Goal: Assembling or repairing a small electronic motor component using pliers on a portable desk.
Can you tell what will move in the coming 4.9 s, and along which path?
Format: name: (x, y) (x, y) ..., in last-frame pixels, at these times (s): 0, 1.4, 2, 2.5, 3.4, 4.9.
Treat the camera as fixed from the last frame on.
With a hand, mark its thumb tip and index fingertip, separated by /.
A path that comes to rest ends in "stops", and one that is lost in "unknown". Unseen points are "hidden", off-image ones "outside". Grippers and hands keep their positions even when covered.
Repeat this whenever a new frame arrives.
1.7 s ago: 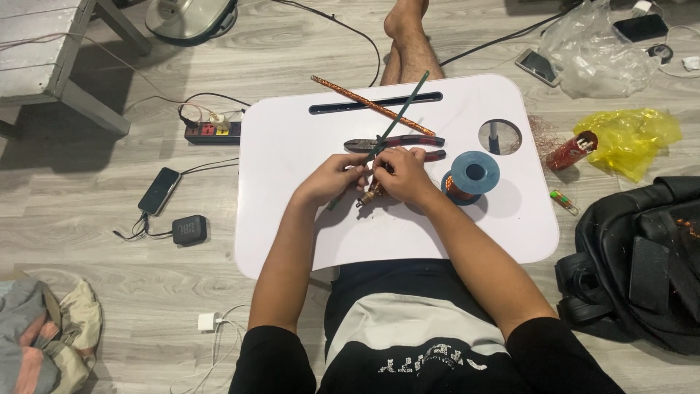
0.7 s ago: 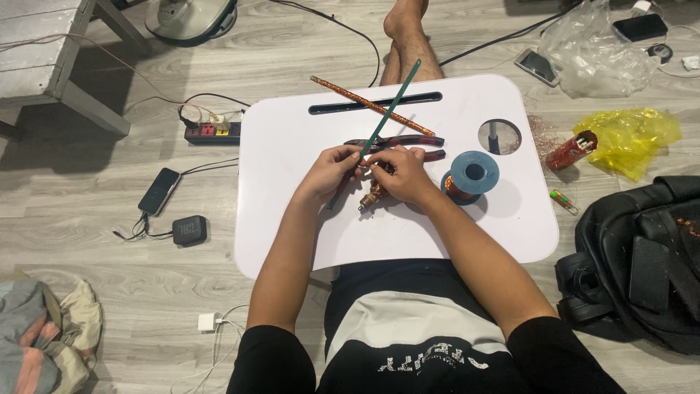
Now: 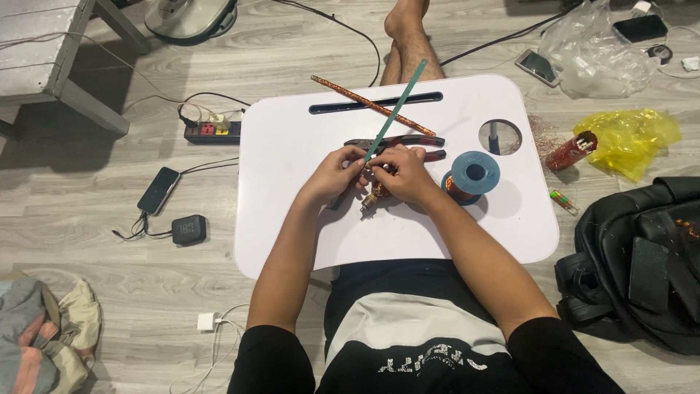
green hacksaw blade: (380, 137) (384, 136) (389, 140) (389, 140) (390, 138) (395, 140)
left hand: (363, 163)/(367, 156) (374, 175)/(373, 158) (371, 169)/(368, 163) (370, 163)/(372, 153) (359, 158)/(371, 158) (367, 162)/(366, 156)

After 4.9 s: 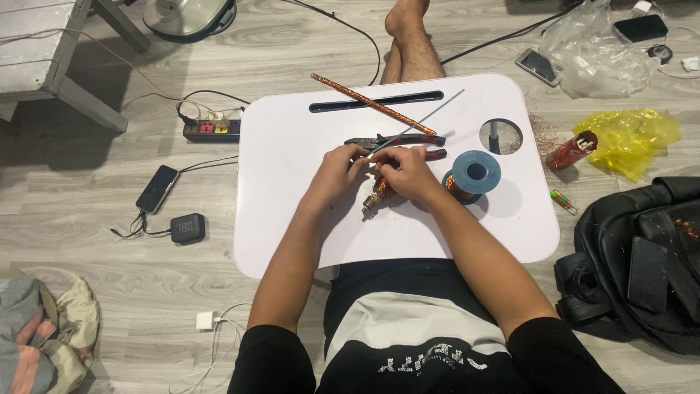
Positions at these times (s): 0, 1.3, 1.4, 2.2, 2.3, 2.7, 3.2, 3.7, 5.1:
green hacksaw blade: (396, 138) (401, 137) (401, 137) (396, 134) (397, 134) (399, 133) (398, 131) (402, 136) (410, 132)
right hand: (385, 170)/(375, 164) (381, 168)/(376, 164) (381, 167)/(376, 164) (382, 168)/(375, 163) (381, 168)/(376, 161) (381, 168)/(377, 163) (381, 170)/(375, 166) (380, 168)/(375, 164) (374, 160)/(378, 165)

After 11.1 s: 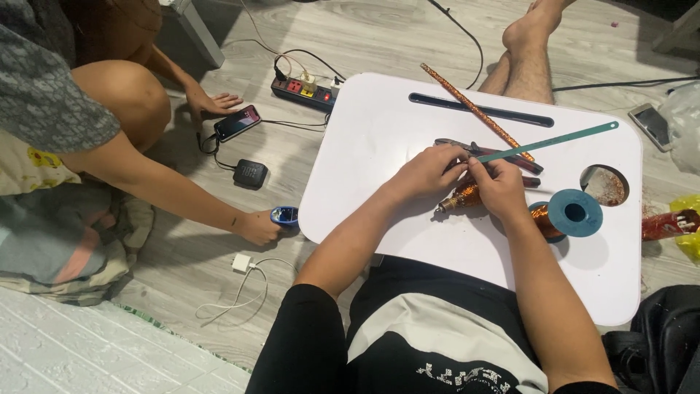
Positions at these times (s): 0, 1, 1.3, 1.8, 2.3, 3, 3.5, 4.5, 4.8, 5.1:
right hand: (469, 158)/(471, 184) (470, 156)/(472, 187) (472, 157)/(473, 187) (470, 157)/(473, 187) (469, 156)/(471, 187) (470, 159)/(472, 184) (469, 173)/(467, 172) stops

